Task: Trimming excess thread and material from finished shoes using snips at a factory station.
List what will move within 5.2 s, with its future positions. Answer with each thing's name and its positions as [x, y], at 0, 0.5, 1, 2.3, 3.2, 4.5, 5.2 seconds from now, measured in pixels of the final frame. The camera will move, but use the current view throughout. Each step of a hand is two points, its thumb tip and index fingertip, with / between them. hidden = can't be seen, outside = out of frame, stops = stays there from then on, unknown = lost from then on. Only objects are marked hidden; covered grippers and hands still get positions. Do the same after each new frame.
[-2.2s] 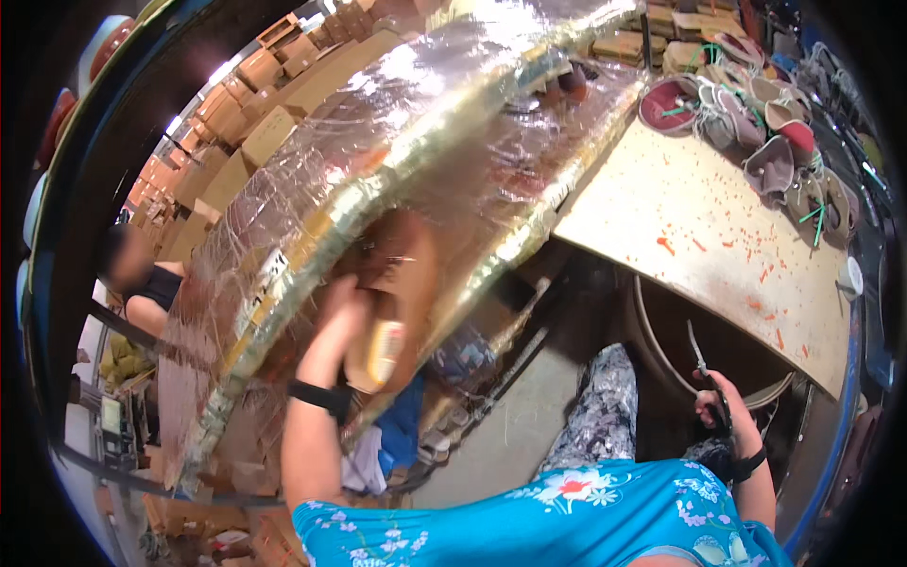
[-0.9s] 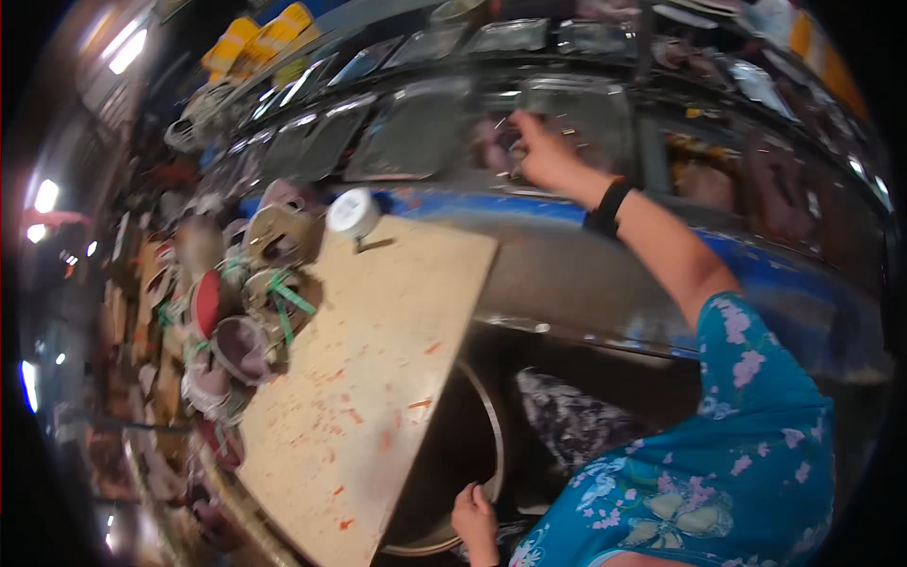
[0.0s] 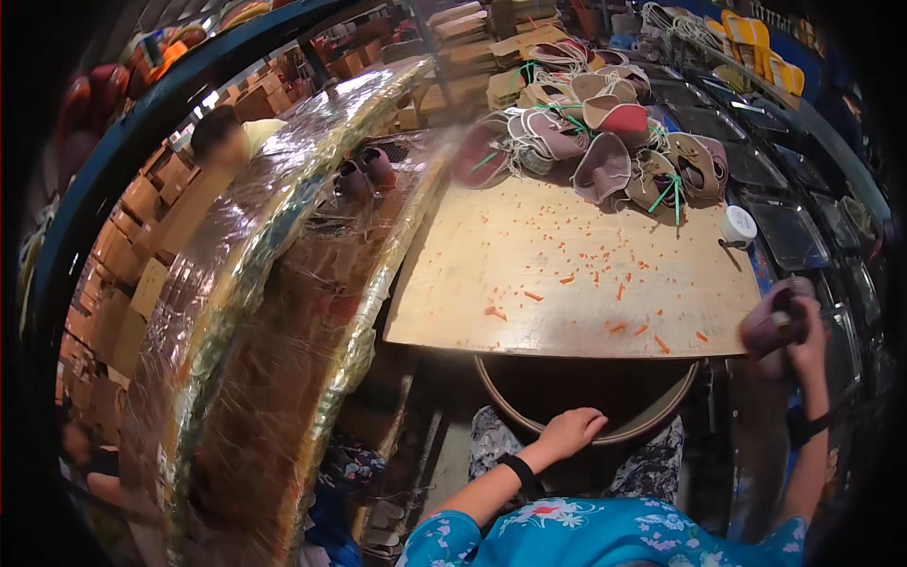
black-handled scissors: [788, 312] [519, 425] [612, 418] [573, 419] [603, 445] [574, 454] [647, 443]
pair of mauve loafers with orange soles: [774, 318] [546, 383] [536, 390] [485, 438] [491, 414] [491, 386] [549, 365]
left hand: [602, 419]/[598, 417] [507, 402]/[521, 405] [507, 387]/[498, 385] [496, 442]/[519, 445] [511, 416]/[530, 417] [515, 437]/[531, 432] [538, 382]/[526, 380]
right hand: [793, 342]/[800, 303] [564, 440]/[537, 410] [602, 442]/[617, 400] [566, 442]/[580, 413] [595, 472]/[606, 442] [576, 486]/[582, 444] [628, 449]/[636, 425]

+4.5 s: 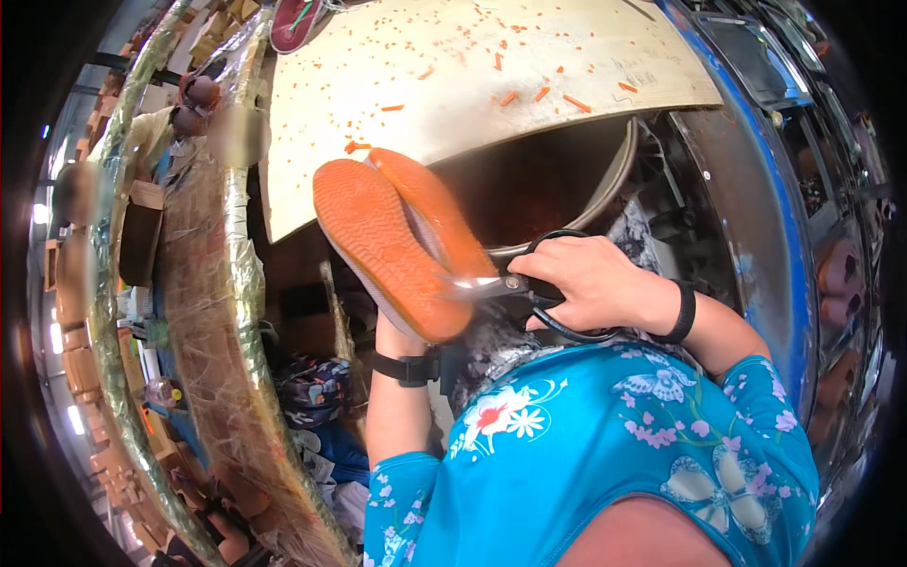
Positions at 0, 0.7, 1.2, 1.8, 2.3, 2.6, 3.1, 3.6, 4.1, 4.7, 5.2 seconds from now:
black-handled scissors: [516, 286] [607, 242] [590, 161] [578, 173] [586, 172] [578, 163] [575, 161] [723, 165] [781, 176] [821, 188] [636, 155]
pair of mauve loafers with orange soles: [404, 241] [446, 194] [441, 200] [214, 206] [186, 178] stops
pair of mauve loafers with orange soles: [840, 283] [840, 283] [840, 283] [840, 283] [840, 283] [840, 283] [840, 283] [840, 283] [840, 283] [841, 191] [627, 85]
left hand: [442, 289]/[461, 276] [439, 214]/[425, 218] [494, 295]/[476, 261] [241, 241]/[226, 244] [333, 158]/[331, 141] [534, 247]/[514, 251] [515, 232]/[501, 230] [511, 231]/[500, 229] [497, 230]/[491, 228] [496, 222]/[490, 224] [493, 204]/[492, 193]
right hand: [537, 326]/[520, 270] [586, 257]/[586, 224] [597, 188]/[600, 154] [592, 199]/[590, 162] [600, 197]/[595, 159] [590, 189]/[588, 155] [591, 185]/[595, 145] [720, 173]/[729, 146] [829, 247]/[848, 231] [827, 196]/[841, 185] [628, 166]/[628, 106]

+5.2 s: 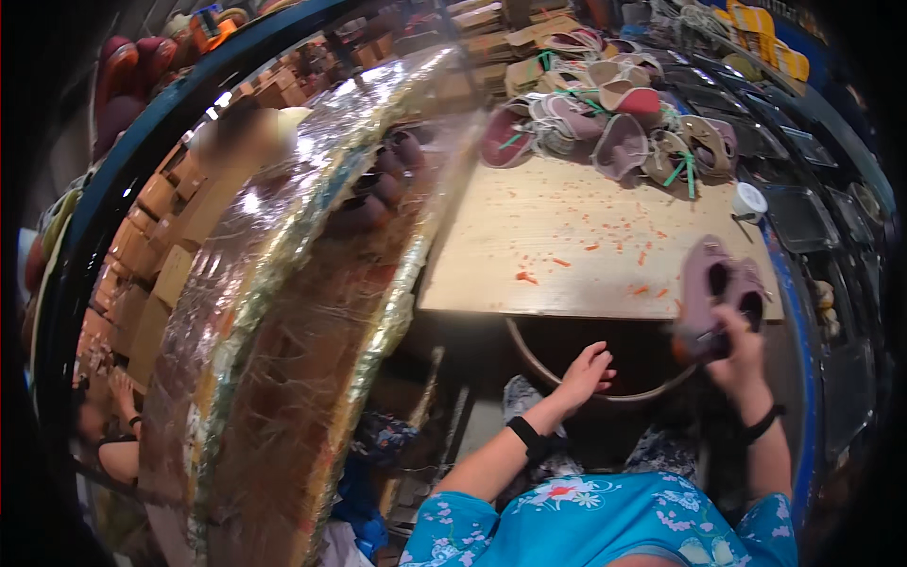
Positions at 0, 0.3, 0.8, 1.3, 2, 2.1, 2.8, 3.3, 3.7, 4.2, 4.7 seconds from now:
black-handled scissors: [713, 340] [557, 409] [624, 380] [648, 388] [616, 376] [615, 374] [638, 390] [630, 396] [631, 407] [615, 409] [614, 414]
pair of mauve loafers with orange soles: [720, 298] [579, 336] [552, 334] [578, 339] [522, 379] [523, 380] [569, 399] [561, 389] [553, 378] [541, 361] [552, 359]
left hand: [607, 352]/[605, 345] [562, 358]/[545, 348] [599, 352]/[572, 357] [581, 344]/[573, 350] [523, 389]/[536, 384] [524, 390]/[537, 385] [553, 405]/[564, 402] [540, 395]/[550, 390] unknown
right hand: [706, 348]/[717, 308] [577, 416]/[559, 380] [609, 400]/[620, 351] [640, 402]/[636, 383] [605, 404]/[621, 368] [604, 401]/[620, 364] [628, 409]/[637, 391] [619, 424]/[628, 388] [625, 436]/[632, 402] [625, 427]/[625, 404] [619, 436]/[622, 407]

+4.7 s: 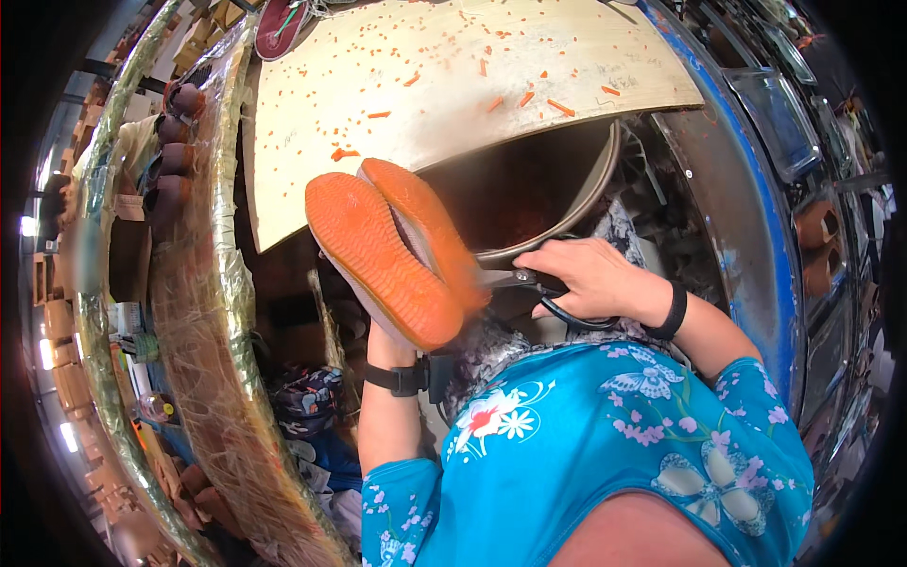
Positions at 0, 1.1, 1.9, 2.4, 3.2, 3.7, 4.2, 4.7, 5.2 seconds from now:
black-handled scissors: [522, 278] [549, 238] [713, 222] [806, 181] [744, 104] [463, 290] [577, 223] [477, 215] [492, 230]
pair of mauve loafers with orange soles: [394, 252] [187, 234] hidden hidden [170, 251] stops
pair of brown loafers: [819, 247] [819, 247] [819, 247] [842, 193] [734, 59] [407, 245] [462, 200] [428, 273] [446, 286]
left hand: [355, 232]/[380, 198] [157, 283]/[157, 281] [552, 256]/[544, 227] [541, 251]/[537, 234] [531, 203]/[525, 183] [414, 225]/[413, 217] [418, 225]/[417, 235] [402, 295]/[412, 285] [420, 313]/[430, 303]
right hand: [540, 303]/[529, 264] [543, 269]/[544, 237] [706, 242]/[715, 210] [806, 213]/[822, 187] [736, 129]/[753, 70] [496, 290]/[471, 250] [573, 248]/[561, 228] [485, 265]/[488, 218] [495, 266]/[502, 233]

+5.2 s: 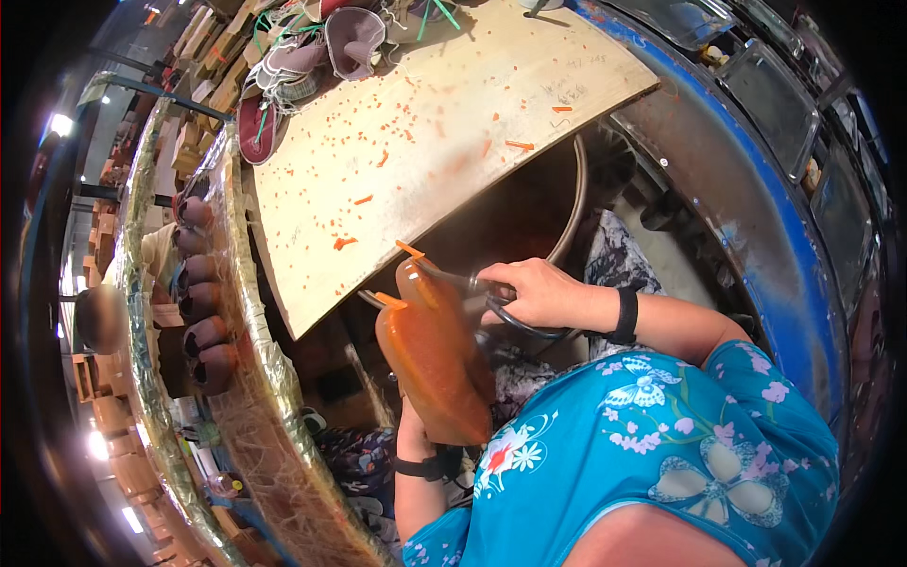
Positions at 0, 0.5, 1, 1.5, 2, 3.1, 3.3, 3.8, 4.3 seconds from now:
black-handled scissors: [475, 285] [504, 295] [510, 301] [522, 317] [527, 319] [506, 322] [473, 367] [480, 315] [546, 172]
pair of brown loafers: [434, 352] [433, 346] [440, 341] hidden hidden [330, 447] [324, 546] hidden hidden
left hand: [435, 372]/[443, 360] [432, 355]/[440, 343] [433, 350]/[439, 335] unknown
right hand: [485, 318]/[486, 285] [513, 328]/[502, 288] [529, 338]/[514, 298] [550, 337]/[531, 304] [550, 342]/[535, 310] [520, 352]/[497, 317] [488, 386]/[458, 359] [487, 351]/[473, 315] [568, 196]/[547, 149]

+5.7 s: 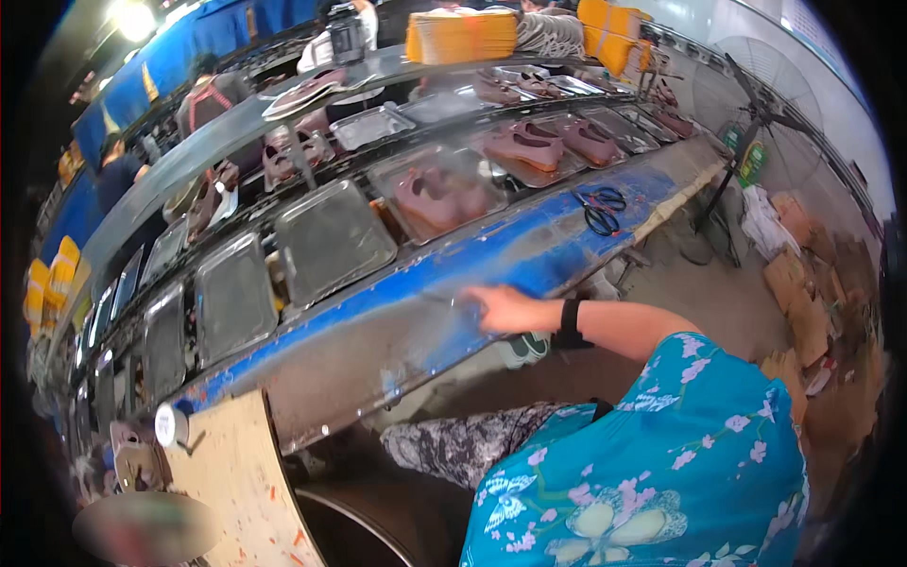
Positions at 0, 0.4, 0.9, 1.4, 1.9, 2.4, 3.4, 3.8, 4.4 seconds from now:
black-handled scissors: [461, 302] [469, 304] [458, 363] [448, 381] [459, 373] [438, 203] [395, 228] [382, 237] [370, 247]
pair of mauve loafers with orange soles: [438, 198] [438, 198] [438, 198] [438, 198] [438, 198] [438, 198] [438, 198] [391, 220] [379, 227]
left hand: outside [405, 551]/[405, 560] outside outside outside outside outside outside outside
right hand: [477, 329]/[459, 304] [493, 315]/[471, 289] [481, 365]/[448, 351] [480, 377]/[445, 366] [476, 378]/[446, 361] [439, 214]/[430, 183] [414, 234]/[389, 215] [403, 241]/[383, 222] [388, 255]/[368, 234]

